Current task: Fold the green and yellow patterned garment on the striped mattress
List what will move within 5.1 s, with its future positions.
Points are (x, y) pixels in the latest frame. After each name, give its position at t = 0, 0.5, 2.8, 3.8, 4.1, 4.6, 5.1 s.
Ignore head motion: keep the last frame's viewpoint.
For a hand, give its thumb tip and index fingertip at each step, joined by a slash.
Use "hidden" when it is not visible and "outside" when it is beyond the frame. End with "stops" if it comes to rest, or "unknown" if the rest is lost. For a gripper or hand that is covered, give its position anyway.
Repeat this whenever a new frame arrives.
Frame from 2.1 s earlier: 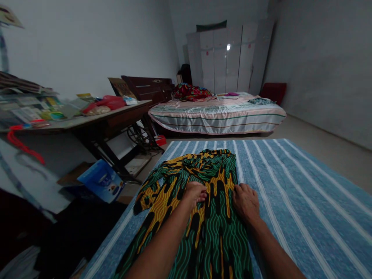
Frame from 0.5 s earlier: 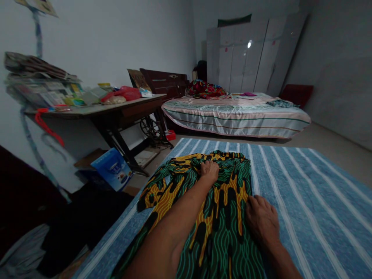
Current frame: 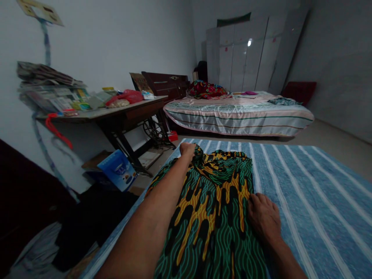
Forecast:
green and yellow patterned garment: (206, 219) (205, 220) hidden (202, 197) (204, 204) (199, 209) (200, 213)

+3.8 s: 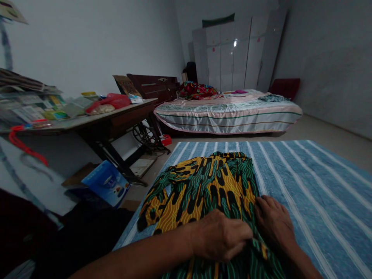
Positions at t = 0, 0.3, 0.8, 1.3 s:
green and yellow patterned garment: (208, 211) (209, 217) (205, 223) (206, 227)
left hand: (243, 245)/(247, 241) (237, 264)/(236, 258) outside (272, 275)/(254, 234)

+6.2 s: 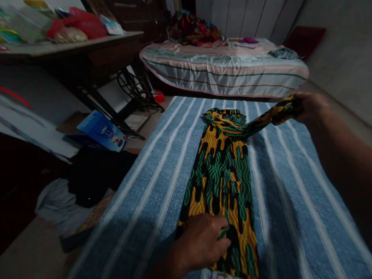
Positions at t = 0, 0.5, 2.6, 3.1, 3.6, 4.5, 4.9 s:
green and yellow patterned garment: (221, 167) (221, 169) (219, 171) (219, 165) (220, 159) (222, 151) (223, 152)
left hand: (226, 245)/(225, 241) (193, 247)/(197, 240) (160, 257)/(169, 261) unknown

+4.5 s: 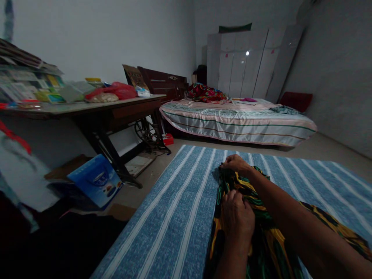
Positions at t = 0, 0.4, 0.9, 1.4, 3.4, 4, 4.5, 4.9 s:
green and yellow patterned garment: (256, 240) (256, 241) (245, 241) (241, 233) (245, 238) (244, 238) stops
left hand: (241, 202)/(245, 200) (242, 202)/(247, 202) (231, 188)/(233, 192) unknown
right hand: (222, 167)/(225, 167) (230, 164)/(230, 165) (230, 162)/(228, 163) (231, 167)/(226, 160) unknown

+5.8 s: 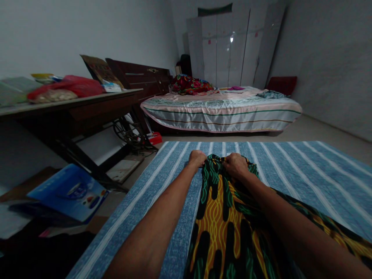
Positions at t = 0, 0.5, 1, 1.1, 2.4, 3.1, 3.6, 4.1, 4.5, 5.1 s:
green and yellow patterned garment: (228, 240) (226, 240) (226, 241) (226, 241) (233, 249) (235, 267) (238, 271) (234, 266) (236, 274) outside
left hand: (208, 154)/(206, 158) (211, 163)/(206, 167) (206, 166)/(204, 166) (207, 167)/(205, 167) (210, 189)/(202, 194) (202, 192)/(199, 192) (201, 189)/(197, 191) (198, 191)/(197, 194) (208, 208)/(209, 197) (226, 254)/(214, 220)
right hand: (225, 163)/(226, 165) (222, 163)/(225, 163) (221, 163)/(224, 164) (222, 163)/(224, 164) (286, 196)/(286, 192) (317, 207)/(321, 215) (311, 175)/(315, 182) (313, 206)/(310, 208) outside/(281, 275) outside

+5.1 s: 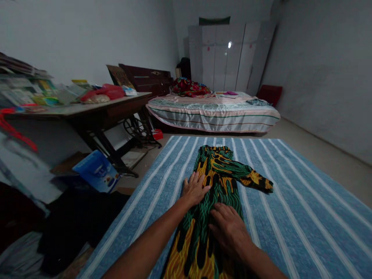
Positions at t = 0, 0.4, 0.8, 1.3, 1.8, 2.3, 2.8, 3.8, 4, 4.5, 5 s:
green and yellow patterned garment: (214, 198) (215, 204) (214, 207) (216, 204) (217, 205) (219, 205) (218, 210) (216, 211) stops
left hand: (209, 187)/(204, 176) (207, 195)/(206, 187) (199, 211)/(202, 200) (204, 213)/(203, 200) (209, 216)/(205, 200) (206, 230)/(203, 209) outside outside outside outside outside
right hand: (213, 226)/(210, 216) (215, 248)/(211, 239) (226, 230)/(225, 235) (218, 210)/(221, 211) (226, 211)/(226, 211) outside outside outside outside outside outside

